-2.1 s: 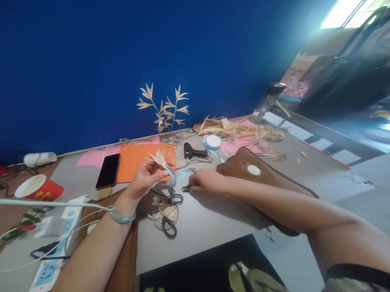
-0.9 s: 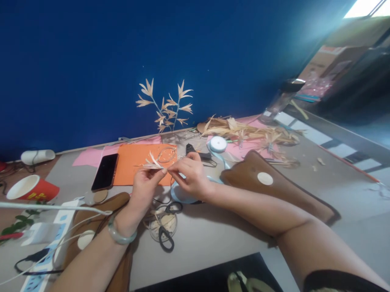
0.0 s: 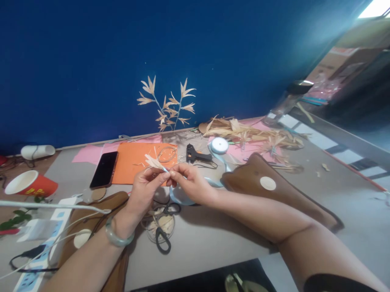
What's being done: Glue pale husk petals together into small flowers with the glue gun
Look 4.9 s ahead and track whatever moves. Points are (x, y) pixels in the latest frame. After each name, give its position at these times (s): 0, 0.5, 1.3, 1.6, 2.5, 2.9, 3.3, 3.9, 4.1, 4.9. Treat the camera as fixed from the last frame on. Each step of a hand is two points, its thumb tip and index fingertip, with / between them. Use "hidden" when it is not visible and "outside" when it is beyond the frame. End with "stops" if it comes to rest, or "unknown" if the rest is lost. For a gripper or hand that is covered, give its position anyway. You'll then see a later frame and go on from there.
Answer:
small pale husk flower: (156, 163) (156, 163) (158, 164) (157, 161) (158, 164) (156, 162) (162, 161) (162, 158) (165, 159) (177, 165)
right hand: (168, 172)/(170, 181) (168, 173)/(170, 185) (168, 176)/(170, 187) (170, 170)/(167, 185) (165, 180)/(168, 182) (166, 177)/(166, 183) (167, 176)/(167, 185) (170, 173)/(174, 176) (170, 173)/(175, 172) (168, 175)/(172, 177)

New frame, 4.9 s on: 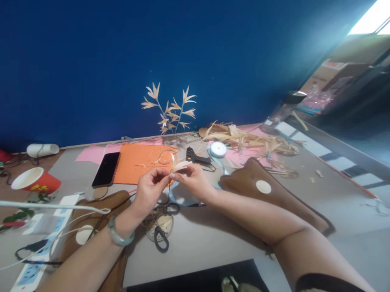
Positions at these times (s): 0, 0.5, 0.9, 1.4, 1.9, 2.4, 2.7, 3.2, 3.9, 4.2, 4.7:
small pale husk flower: (177, 165) (176, 163) (175, 163) (171, 163) (165, 161) (159, 159) (157, 160) (164, 168) (168, 166) (168, 163) (173, 159)
left hand: (174, 175)/(169, 176) (174, 177)/(172, 182) (174, 179)/(176, 182) (173, 178)/(172, 181) (172, 175)/(167, 179) (168, 171)/(164, 177) (168, 171)/(166, 177) (167, 175)/(166, 177) (170, 175)/(163, 176) (171, 176)/(161, 169) (174, 180)/(166, 166)
right hand: (169, 175)/(172, 177) (169, 174)/(174, 177) (170, 175)/(175, 178) (170, 173)/(171, 177) (171, 172)/(168, 170) (170, 174)/(168, 173) (171, 174)/(169, 173) (174, 172)/(176, 169) (170, 179)/(170, 175) (168, 176)/(169, 174) (171, 170)/(175, 175)

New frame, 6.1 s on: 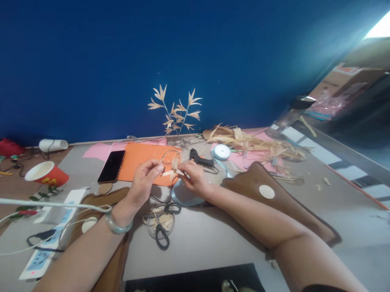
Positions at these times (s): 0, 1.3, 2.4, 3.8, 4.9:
left hand: (163, 167)/(164, 169) (171, 173)/(169, 173) (167, 169)/(163, 172) (168, 167)/(167, 166) (171, 170)/(169, 171)

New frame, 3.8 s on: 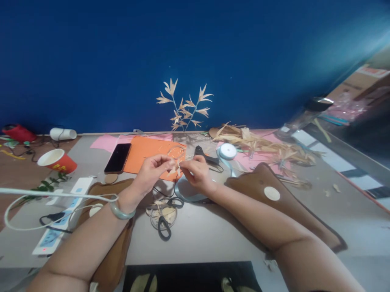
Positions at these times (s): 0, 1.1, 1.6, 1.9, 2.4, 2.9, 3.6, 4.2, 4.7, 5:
left hand: (175, 161)/(173, 161) (177, 165)/(175, 165) (176, 163)/(173, 164) (173, 160)/(171, 165) (182, 173)/(181, 169) (181, 169)/(177, 171) (181, 169)/(177, 174) (182, 173)/(177, 174) (176, 167)/(175, 168) (177, 171)/(179, 172)
right hand: (183, 167)/(180, 167) (183, 167)/(180, 168) (184, 167)/(180, 167) (184, 167)/(181, 167) (183, 170)/(180, 170) (177, 172)/(178, 169) (177, 172)/(179, 177) (178, 173)/(181, 177) (190, 166)/(188, 160) (187, 172)/(193, 168)

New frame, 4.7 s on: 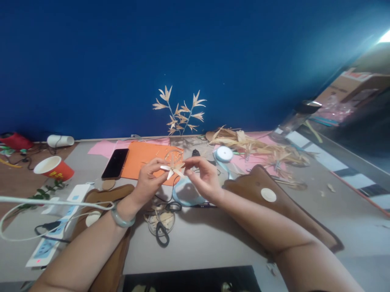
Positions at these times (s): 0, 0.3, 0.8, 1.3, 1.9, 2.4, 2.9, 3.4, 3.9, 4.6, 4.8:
small pale husk flower: (173, 170) (178, 174) (174, 174) (182, 181) (179, 178) (172, 171) (164, 162) (167, 162) (167, 160) (169, 160) (174, 161)
left hand: (172, 172)/(172, 172) (174, 175)/(176, 177) (175, 176)/(176, 179) (177, 180)/(179, 181) (179, 183)/(182, 185) (173, 173)/(173, 174) (174, 169)/(173, 170) (175, 173)/(172, 172) (174, 172)/(170, 172) (171, 172)/(164, 163) (175, 175)/(163, 161)
right hand: (186, 170)/(184, 164) (183, 176)/(188, 172) (186, 169)/(187, 177) (184, 169)/(189, 176) (178, 176)/(184, 181) (177, 174)/(183, 173) (183, 165)/(181, 169) (173, 177)/(175, 179) (174, 175)/(174, 173) (165, 177)/(170, 171) (170, 178)/(173, 176)

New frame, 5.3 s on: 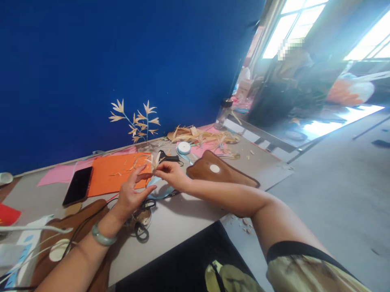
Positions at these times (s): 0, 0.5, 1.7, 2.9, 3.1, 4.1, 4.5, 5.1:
small pale husk flower: (155, 161) (196, 139) (192, 136) (192, 138) hidden hidden hidden hidden
left hand: (155, 186)/(145, 166) (148, 179)/(145, 167) (147, 179)/(148, 174) stops
right hand: (154, 171)/(157, 173) (193, 144)/(194, 146) (191, 145)/(194, 141) (192, 145)/(194, 145) (196, 145)/(199, 146) (155, 200)/(153, 202) (138, 209)/(140, 207) (131, 200)/(135, 200)

